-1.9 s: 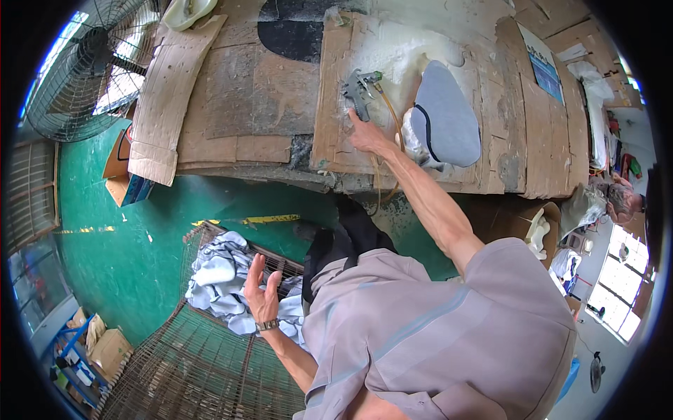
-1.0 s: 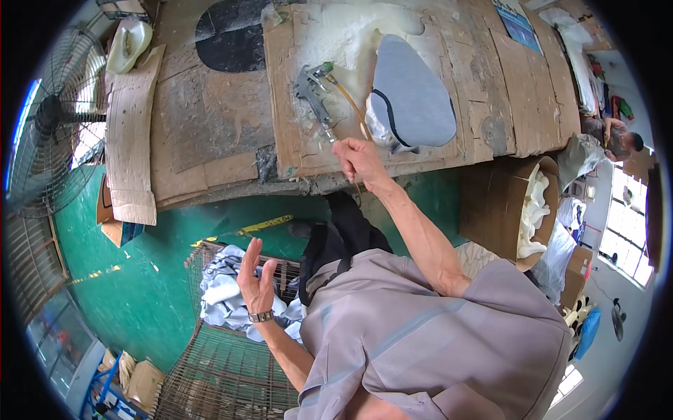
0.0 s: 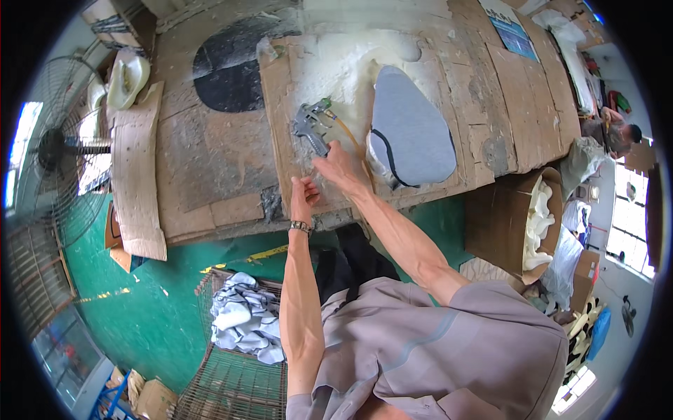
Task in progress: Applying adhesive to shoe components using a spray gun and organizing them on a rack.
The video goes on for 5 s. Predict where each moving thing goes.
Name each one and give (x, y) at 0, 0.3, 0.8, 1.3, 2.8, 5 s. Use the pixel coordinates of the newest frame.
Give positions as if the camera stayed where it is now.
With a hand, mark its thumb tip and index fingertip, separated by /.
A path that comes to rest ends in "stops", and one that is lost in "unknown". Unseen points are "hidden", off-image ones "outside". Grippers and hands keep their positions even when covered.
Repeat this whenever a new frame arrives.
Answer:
metal spray gun with hose: (310, 125) (312, 158) (221, 75) (239, 80) stops
left hand: (292, 179)/(311, 179) (296, 185)/(309, 186) (250, 204)/(274, 195) (265, 318)/(279, 310) (364, 333)/(368, 320) (426, 317)/(424, 305)
right hand: (318, 160)/(331, 151) (320, 201)/(332, 192) (222, 124)/(244, 109) (310, 214)/(312, 201) (303, 252)/(302, 245) unknown

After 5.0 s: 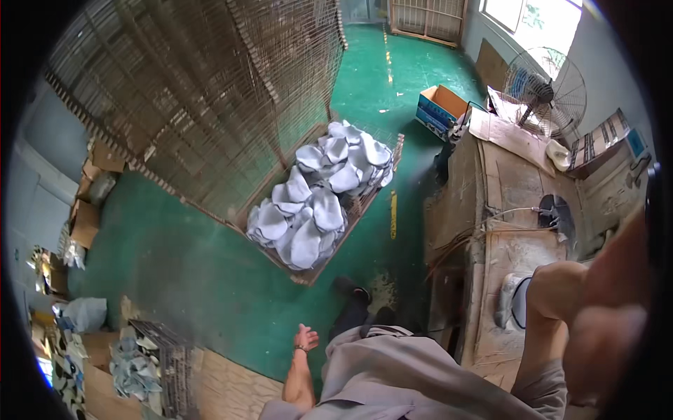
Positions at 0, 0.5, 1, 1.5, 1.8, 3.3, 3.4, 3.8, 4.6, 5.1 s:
left hand: (301, 325)/(311, 329) (301, 338)/(310, 345) (263, 200)/(258, 186) (258, 149)/(256, 137) (277, 167)/(274, 155) (325, 326)/(323, 324) (312, 302)/(310, 303) (300, 332)/(298, 331) (270, 382)/(271, 383) (145, 272)/(147, 271)

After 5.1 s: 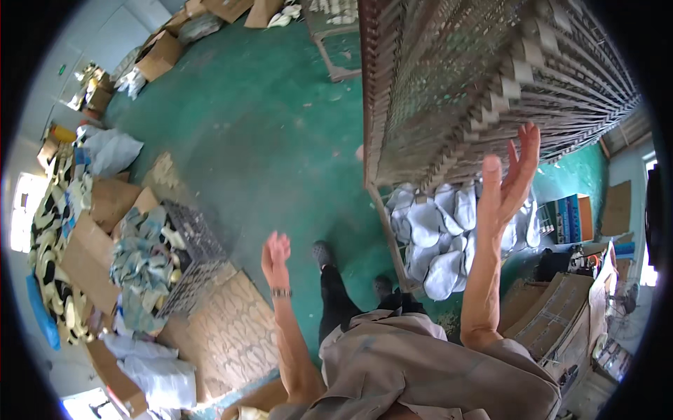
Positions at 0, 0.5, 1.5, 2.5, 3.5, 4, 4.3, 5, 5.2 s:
wheeled wire drying rack: (468, 110) (460, 36) (483, 43) (502, 72) (515, 65) (533, 86) (556, 90) (568, 94) (572, 90)
left hand: (276, 248)/(273, 237) (339, 23)/(354, 20) (355, 13)/(364, 16) (331, 13)/(351, 3) (364, 42)/(380, 36) (382, 49)/(419, 51) (424, 50)/(453, 54) (541, 58)/(525, 56) (544, 52)/(526, 46)
right hand: (487, 155)/(533, 130) (427, 106)/(498, 115) (445, 108)/(516, 125) (437, 108)/(500, 134) (482, 147)/(533, 168) (524, 175)/(559, 187) (555, 170)/(580, 180) (590, 140)/(602, 152) (588, 125)/(602, 137)

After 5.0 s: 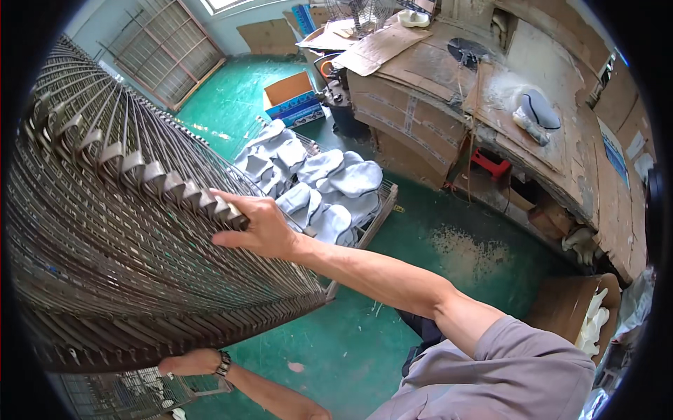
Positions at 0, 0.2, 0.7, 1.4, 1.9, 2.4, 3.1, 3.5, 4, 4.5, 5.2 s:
wheeled wire drying rack: (153, 226) (134, 179) (110, 139) (77, 166) (69, 200) (66, 198) (76, 166) (87, 140) (102, 116) stops
left hand: (157, 367)/(157, 346) (129, 320)/(133, 315) (108, 261)/(111, 266) (84, 242)/(89, 240) (80, 262)/(83, 257) (84, 260)/(88, 256) (82, 218)/(85, 216) (118, 219)/(120, 218) (166, 249)/(168, 252) (167, 240)/(169, 246) (173, 176)/(182, 179)
right hand: (216, 243)/(217, 187) (183, 212)/(186, 166) (141, 199)/(144, 165) (107, 204)/(109, 177) (100, 226)/(99, 203) (104, 226)/(102, 205) (97, 195)/(98, 179) (104, 184)/(104, 170) (183, 188)/(188, 188) (176, 180)/(179, 185) (190, 172)/(192, 171)

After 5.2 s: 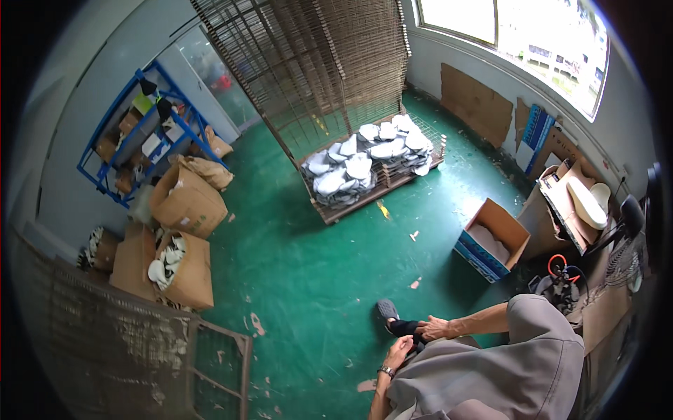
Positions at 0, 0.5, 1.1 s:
left hand: (409, 339)/(410, 336) (457, 358)/(453, 347) (501, 326)/(499, 322)
right hand: (430, 341)/(431, 338) (468, 343)/(469, 338) (552, 299)/(545, 298)

